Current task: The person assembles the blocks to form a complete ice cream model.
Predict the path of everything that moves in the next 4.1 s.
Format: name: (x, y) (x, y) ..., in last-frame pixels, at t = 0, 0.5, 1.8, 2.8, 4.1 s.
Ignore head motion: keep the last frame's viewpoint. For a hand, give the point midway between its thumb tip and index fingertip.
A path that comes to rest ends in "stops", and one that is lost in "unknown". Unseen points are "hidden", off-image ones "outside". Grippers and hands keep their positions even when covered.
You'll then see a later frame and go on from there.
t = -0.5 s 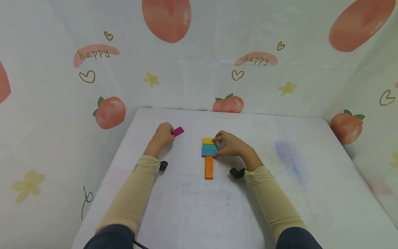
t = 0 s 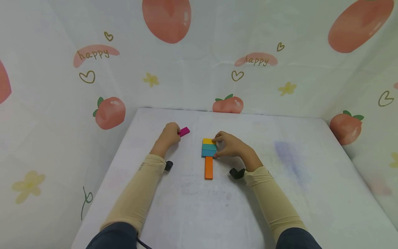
magenta block: (183, 131) (189, 131) (199, 133) (209, 135) (211, 136)
left hand: (177, 134) (181, 135) (193, 135) (202, 137) (205, 136)

